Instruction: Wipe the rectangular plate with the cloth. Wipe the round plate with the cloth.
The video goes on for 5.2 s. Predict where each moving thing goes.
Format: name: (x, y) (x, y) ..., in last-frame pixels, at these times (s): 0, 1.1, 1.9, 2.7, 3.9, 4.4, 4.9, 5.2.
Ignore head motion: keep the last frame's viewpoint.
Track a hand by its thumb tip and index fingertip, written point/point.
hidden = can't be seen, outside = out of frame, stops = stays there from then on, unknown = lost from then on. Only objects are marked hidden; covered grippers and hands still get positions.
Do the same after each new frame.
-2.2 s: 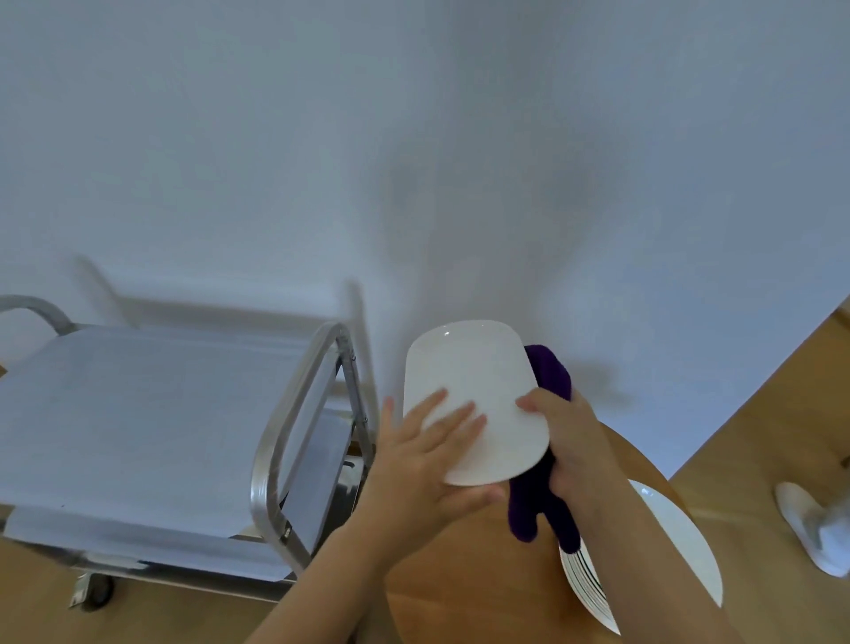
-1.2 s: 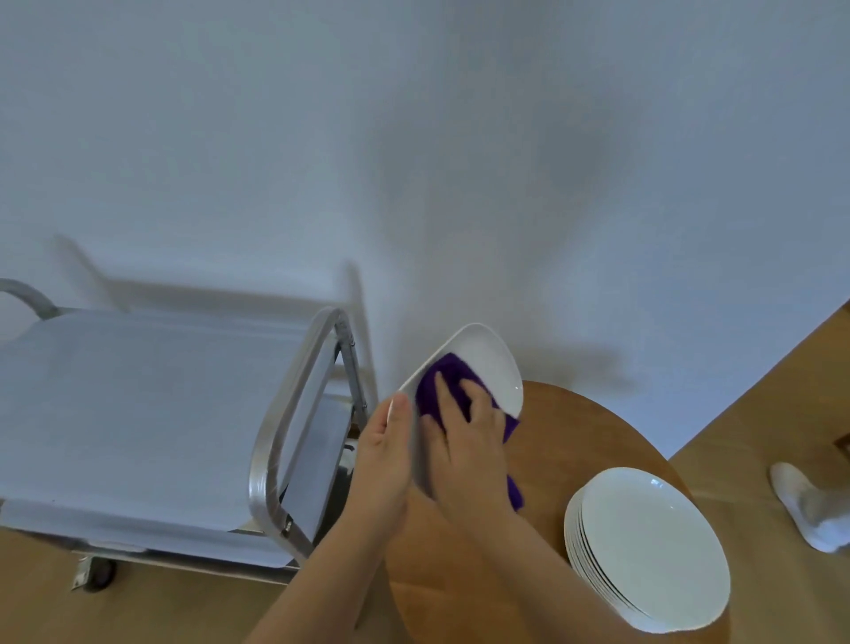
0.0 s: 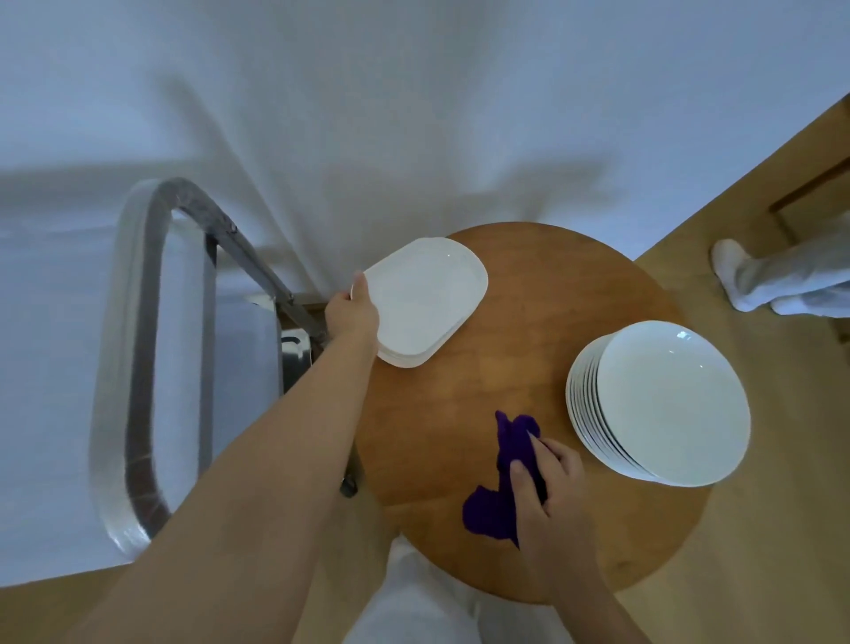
purple cloth: (509, 481) (628, 515) (777, 512) (787, 507) (707, 553) (710, 537) (657, 597) (680, 487)
white round plate: (673, 402) (673, 402) (673, 402) (665, 407) (701, 516) (611, 529) (599, 511) (661, 577)
left hand: (356, 273)/(366, 295) (473, 420)/(455, 403) (611, 420)/(588, 433) (605, 398)/(596, 393) (594, 472)/(625, 480) (529, 445)/(500, 428) (523, 550)/(533, 513) (589, 574)/(569, 509)
right hand: (506, 464)/(515, 435) (643, 481)/(645, 451) (787, 482)/(767, 452) (798, 468)/(782, 448) outside/(620, 568) (699, 563)/(678, 551) outside/(608, 601) (705, 545)/(639, 500)

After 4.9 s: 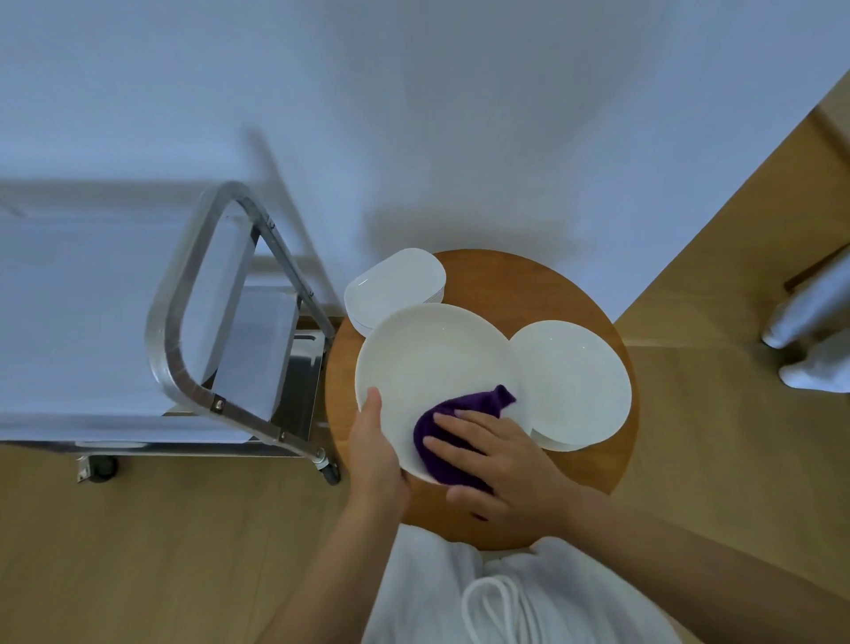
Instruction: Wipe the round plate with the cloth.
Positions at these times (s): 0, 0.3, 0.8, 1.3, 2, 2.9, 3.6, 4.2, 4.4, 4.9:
purple cloth: (456, 433) (495, 379) (460, 355) (439, 415) (436, 423) (538, 414) (399, 337) (490, 342) (507, 364) (532, 381)
white round plate: (442, 392) (467, 430) (466, 433) (464, 403) (448, 384) (425, 373) (412, 421) (436, 385) (436, 381) (455, 349)
left hand: (376, 389)/(397, 384) (396, 384)/(416, 378) (406, 364)/(423, 364) (391, 352)/(418, 357) (377, 333)/(396, 338) (395, 375)/(361, 352) (421, 397)/(398, 367) (433, 405)/(392, 367) (432, 401)/(390, 362) (455, 398)/(411, 344)
right hand: (443, 477)/(426, 435) (502, 414)/(472, 390) (468, 384)/(436, 364) (436, 476)/(399, 446) (405, 498)/(405, 398) (566, 327)/(559, 336) (379, 366)/(379, 300) (472, 304)/(487, 250) (497, 301)/(514, 259) (522, 314)/(524, 310)

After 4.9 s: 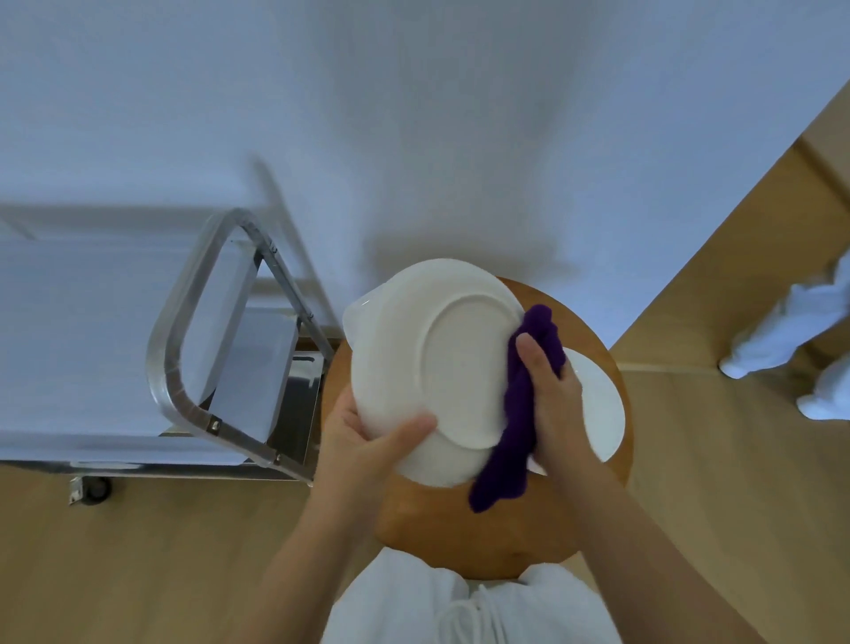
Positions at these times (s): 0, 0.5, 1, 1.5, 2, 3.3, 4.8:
purple cloth: (519, 405) (535, 381) (479, 447) (507, 472) (506, 516) (541, 454) (587, 397)
white round plate: (445, 373) (459, 422) (451, 353) (453, 392) (440, 446) (383, 433) (383, 433)
white round plate: (594, 405) (594, 405) (594, 405) (594, 405) (594, 405) (594, 405) (547, 419)
left hand: (440, 421)/(401, 368) (407, 376)/(424, 355) (484, 396)/(481, 400) (462, 469)/(488, 407) (367, 452)/(370, 448) (471, 413)/(454, 436) (472, 365)/(483, 371)
right hand: (509, 340)/(513, 336) (493, 320)/(486, 322) (482, 369)/(456, 373) (512, 370)/(481, 374) (489, 470)/(478, 455) (533, 425)/(532, 423) (555, 390)/(591, 364)

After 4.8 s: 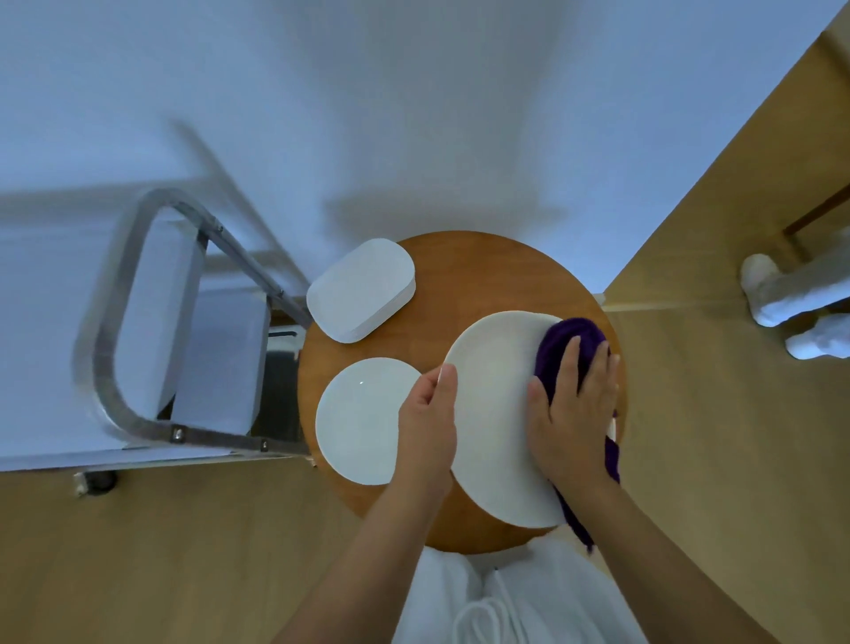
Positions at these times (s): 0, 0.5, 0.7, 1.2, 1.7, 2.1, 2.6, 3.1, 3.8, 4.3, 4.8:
purple cloth: (571, 378) (433, 376) (402, 416) (418, 408) (408, 423) (413, 427) (504, 498) (453, 309) (492, 390) (447, 491) (466, 456)
white round plate: (525, 417) (458, 378) (409, 380) (390, 376) (366, 407) (338, 466) (363, 414) (321, 389) (306, 439) (423, 314) (389, 352)
left hand: (438, 358)/(451, 366) (355, 364)/(357, 347) (295, 329)/(343, 336) (333, 337)/(325, 324) (275, 369)/(318, 361) (269, 351)/(312, 374) (253, 388)/(311, 349) (355, 367)/(347, 361) (300, 410)/(316, 369) (476, 355)/(467, 401) (444, 418)/(449, 351)
right hand: (536, 374)/(576, 339) (417, 443)/(417, 394) (362, 504)/(352, 415) (420, 433)/(403, 407) (441, 473)/(385, 439) (441, 465)/(398, 435) (454, 403)/(436, 360) (444, 300)/(447, 281) (482, 297)/(462, 297) (459, 327)/(419, 333) (475, 324)/(422, 318)

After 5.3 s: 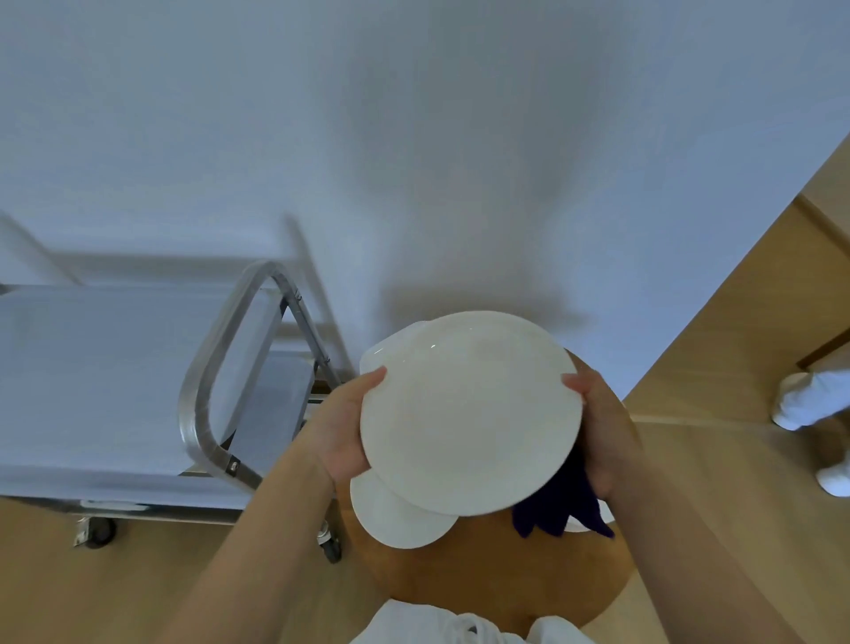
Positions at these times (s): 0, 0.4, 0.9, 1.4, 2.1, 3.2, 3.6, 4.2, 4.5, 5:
purple cloth: (560, 498) (536, 345) (437, 448) (487, 464) (440, 539) (516, 499) (587, 480) (606, 487) (608, 475) (564, 416)
white round plate: (471, 412) (464, 439) (451, 417) (459, 536) (399, 497) (407, 487) stops
white round plate: (587, 520) (587, 520) (587, 520) (587, 520) (587, 520) (587, 520) (587, 520) (628, 363) (622, 351) (571, 366)
left hand: (389, 376)/(408, 382) (366, 368)/(386, 384) (361, 367)/(395, 379) (384, 454)/(394, 469) (351, 457)/(360, 473) (482, 455)/(472, 464) (517, 455)/(503, 461) (522, 419)/(515, 434) (508, 395)/(523, 407) (461, 387)/(498, 393)
right hand: (548, 384)/(517, 395) (526, 355)/(525, 346) (374, 470)/(379, 441) (445, 471)/(448, 453) (430, 537)/(431, 526) (508, 488)/(514, 475) (579, 468)/(581, 458) (596, 475)/(602, 465) (608, 445)/(624, 433) (526, 383)/(573, 352)

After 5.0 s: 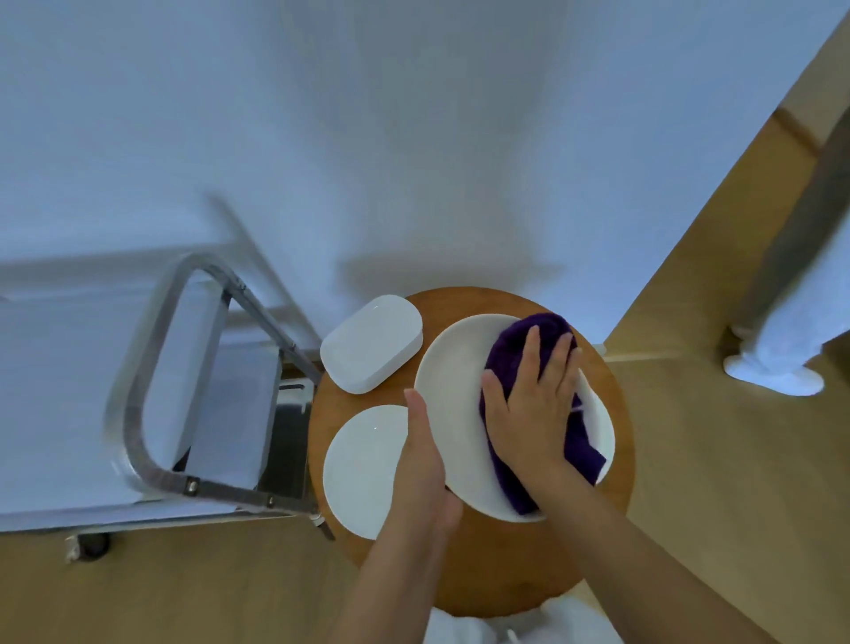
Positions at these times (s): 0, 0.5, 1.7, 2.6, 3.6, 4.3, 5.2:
purple cloth: (534, 398) (414, 381) (363, 424) (479, 438) (400, 379) (480, 340) (498, 343)
white round plate: (502, 417) (451, 380) (396, 377) (379, 336) (360, 436) (386, 385) (395, 421)
left hand: (414, 385)/(458, 385) (345, 342)/(393, 345) (287, 322)/(355, 351) (309, 356)/(313, 322) (400, 407)/(335, 374) (395, 380)/(315, 360) (267, 386)/(376, 346)
right hand: (489, 367)/(538, 325) (357, 437)/(365, 393) (327, 513)/(315, 407) (437, 376)/(427, 309) (350, 330)/(359, 237) (473, 285)/(491, 245) (446, 310)/(437, 298)

